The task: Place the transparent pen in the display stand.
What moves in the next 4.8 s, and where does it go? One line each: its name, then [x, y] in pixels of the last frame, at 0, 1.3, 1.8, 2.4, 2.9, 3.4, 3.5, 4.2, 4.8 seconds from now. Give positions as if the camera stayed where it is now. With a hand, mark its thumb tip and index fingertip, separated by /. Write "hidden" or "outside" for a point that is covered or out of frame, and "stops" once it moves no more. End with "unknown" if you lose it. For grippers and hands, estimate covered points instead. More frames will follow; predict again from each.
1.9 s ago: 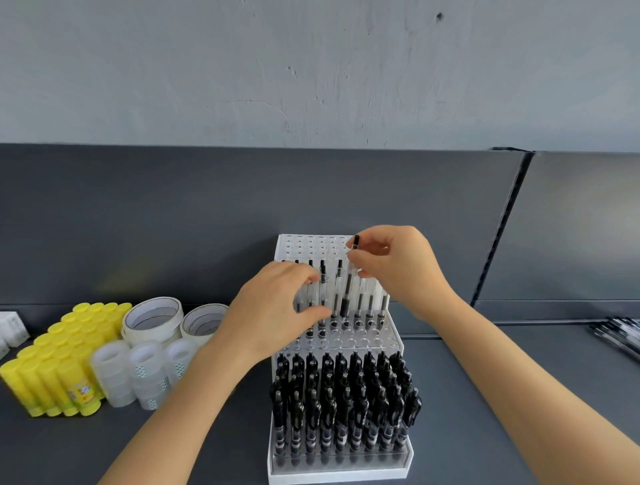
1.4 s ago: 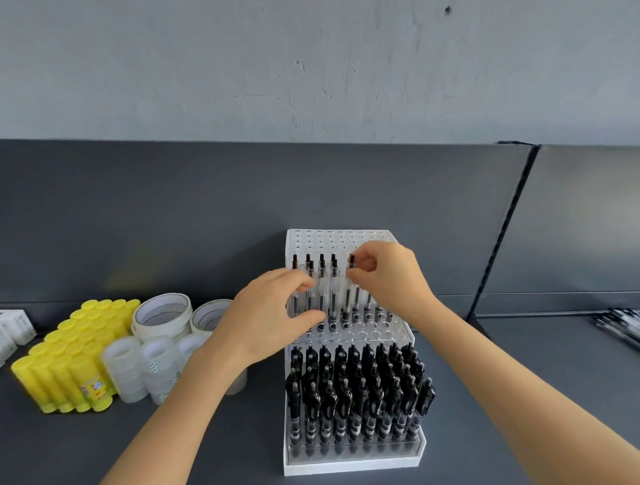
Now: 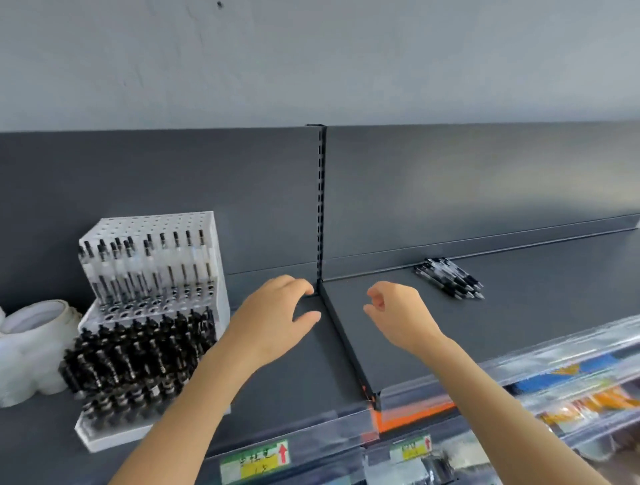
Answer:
bunch of transparent pens: [436, 279] [436, 279] [442, 280] [427, 281] [420, 281] [442, 283] [442, 284] [320, 348] [232, 298]
bunch of transparent pens: [464, 275] [464, 275] [464, 272] [468, 272] [483, 265] [475, 273] [470, 274] [378, 306] [276, 251]
left hand: [318, 305]/[315, 284] [440, 279]/[429, 269] [445, 278]/[432, 273] [425, 286]/[417, 279] [424, 281]/[424, 278] [458, 278]/[451, 284] [461, 278]/[452, 287] [348, 363]/[341, 360] [250, 313]/[242, 317]
right hand: [370, 301]/[370, 291] [478, 269]/[478, 264] [466, 276]/[479, 263] [471, 277]/[481, 266] [472, 261]/[493, 262] [471, 275]/[475, 277] [466, 276]/[475, 276] [362, 306]/[378, 308] [255, 257]/[267, 262]

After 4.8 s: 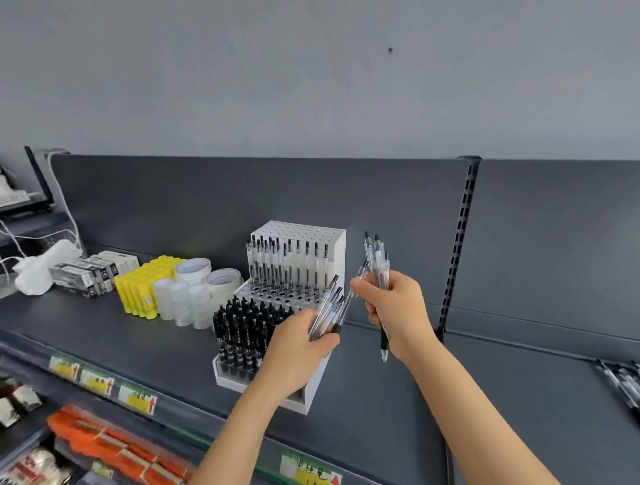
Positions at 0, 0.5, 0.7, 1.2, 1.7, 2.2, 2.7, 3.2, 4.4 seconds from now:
bunch of transparent pens: [326, 312] [263, 256] [259, 251] [257, 249] [258, 251] [271, 241] [265, 242] [264, 244] [270, 245]
bunch of transparent pens: [379, 282] [345, 225] [329, 225] [310, 245] [308, 242] [303, 229] [318, 228] [307, 243] [335, 250]
left hand: [335, 332]/[329, 333] [271, 259]/[261, 275] [263, 254]/[259, 268] [262, 255]/[261, 265] [260, 260]/[264, 266] [274, 249]/[278, 257] [269, 248]/[267, 262] [269, 250]/[265, 265] [276, 252]/[272, 264]
right hand: [355, 282]/[364, 290] [325, 233]/[331, 238] [311, 237]/[318, 240] [296, 258]/[307, 262] [294, 249]/[309, 261] [281, 240]/[290, 244] [313, 241]/[316, 244] [307, 256]/[310, 257] [311, 251]/[312, 255]

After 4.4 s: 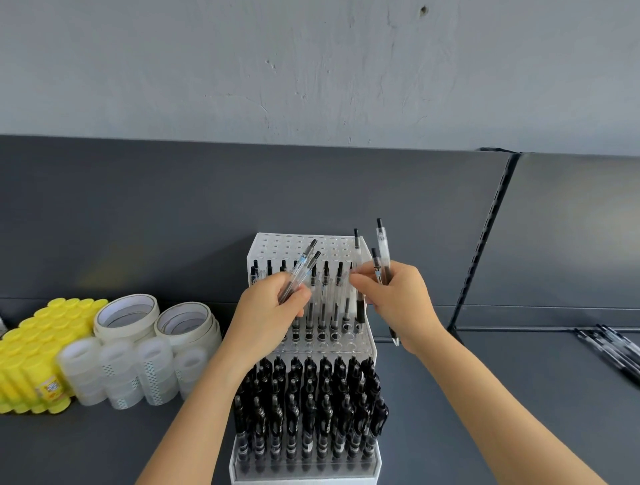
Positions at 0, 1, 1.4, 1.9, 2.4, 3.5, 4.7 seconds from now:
bunch of transparent pens: [298, 275] [293, 283] [295, 280] [294, 282] [294, 282] [222, 281] [227, 280]
bunch of transparent pens: [384, 270] [365, 287] [409, 280] [401, 275] [376, 276] [318, 277] hidden
left hand: [306, 285]/[304, 303] [299, 289]/[291, 312] [299, 285]/[301, 305] [297, 286]/[298, 305] [298, 287]/[295, 305] [237, 278]/[251, 278] [246, 290]/[241, 292]
right hand: [352, 275]/[355, 280] [345, 304]/[359, 309] [389, 266]/[375, 276] [376, 269]/[379, 283] [354, 296]/[377, 295] [308, 272]/[305, 283] [275, 291]/[292, 303]

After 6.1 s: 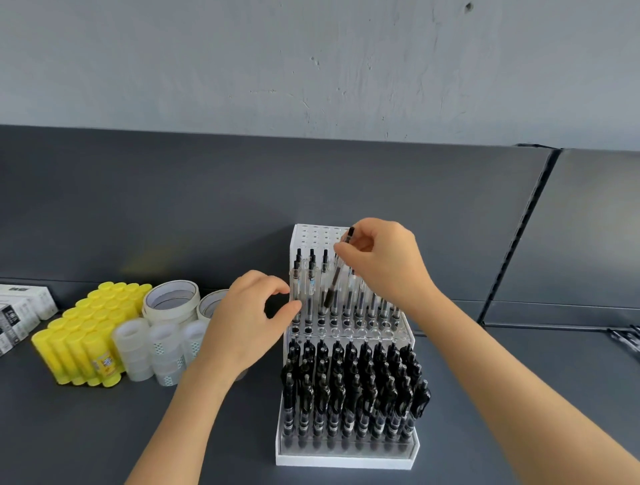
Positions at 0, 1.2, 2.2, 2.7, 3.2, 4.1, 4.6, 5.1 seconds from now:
bunch of transparent pens: [626, 342] [626, 342] [626, 342] [626, 342] [626, 342] outside [629, 351] [631, 359]
bunch of transparent pens: [635, 335] [635, 335] [635, 335] [635, 335] [635, 335] outside outside outside
left hand: [297, 300]/[291, 292] [343, 318]/[337, 294] outside outside outside outside/[633, 346] outside/[618, 338] outside
right hand: [341, 243]/[345, 251] [396, 304]/[392, 294] outside outside outside outside outside outside

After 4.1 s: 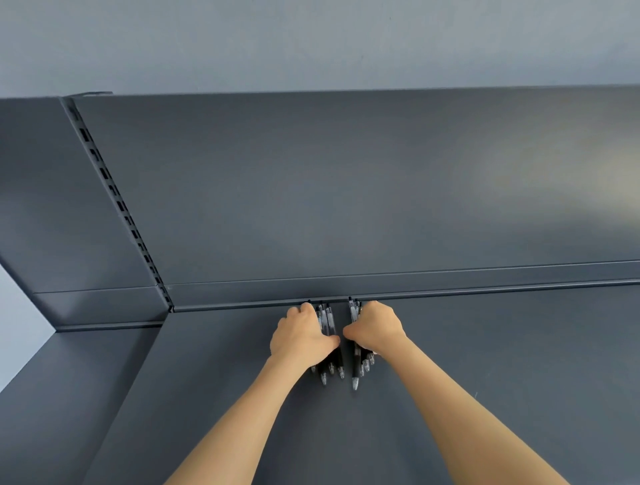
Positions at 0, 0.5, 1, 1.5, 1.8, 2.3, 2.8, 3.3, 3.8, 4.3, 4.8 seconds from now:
bunch of transparent pens: [326, 340] [328, 321] [296, 334] [176, 378] outside outside outside outside outside outside outside
bunch of transparent pens: [360, 340] [367, 336] [363, 333] [250, 361] [93, 412] outside outside outside outside outside outside
left hand: [338, 337]/[309, 319] [331, 340]/[309, 309] [299, 333]/[299, 333] [186, 368]/[187, 374] outside outside outside outside outside outside outside
right hand: [359, 332]/[369, 326] [362, 324]/[378, 325] [352, 324]/[357, 322] [241, 339]/[243, 346] [88, 386]/[87, 394] outside outside outside outside outside outside

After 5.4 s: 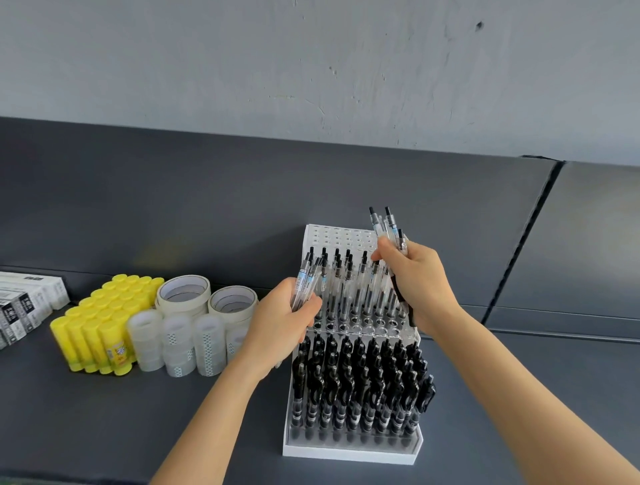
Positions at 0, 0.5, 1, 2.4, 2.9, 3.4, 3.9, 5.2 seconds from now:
bunch of transparent pens: [304, 290] [301, 295] [297, 298] [299, 294] [294, 296] [305, 287] [305, 289] [333, 279]
bunch of transparent pens: [392, 250] [384, 260] [367, 281] [388, 269] [378, 289] [415, 278] [395, 279] hidden
left hand: [317, 296]/[316, 300] [314, 302]/[312, 305] [311, 303]/[309, 306] [315, 301]/[311, 306] [310, 300]/[307, 305] [323, 292]/[320, 298] [324, 291]/[319, 298] [350, 277]/[350, 283]
right hand: [381, 238]/[379, 266] [370, 268]/[394, 278] [355, 293]/[385, 302] [373, 276]/[397, 283] [358, 302]/[389, 307] [410, 254]/[398, 271] [392, 265]/[406, 277] [384, 265]/[394, 282]

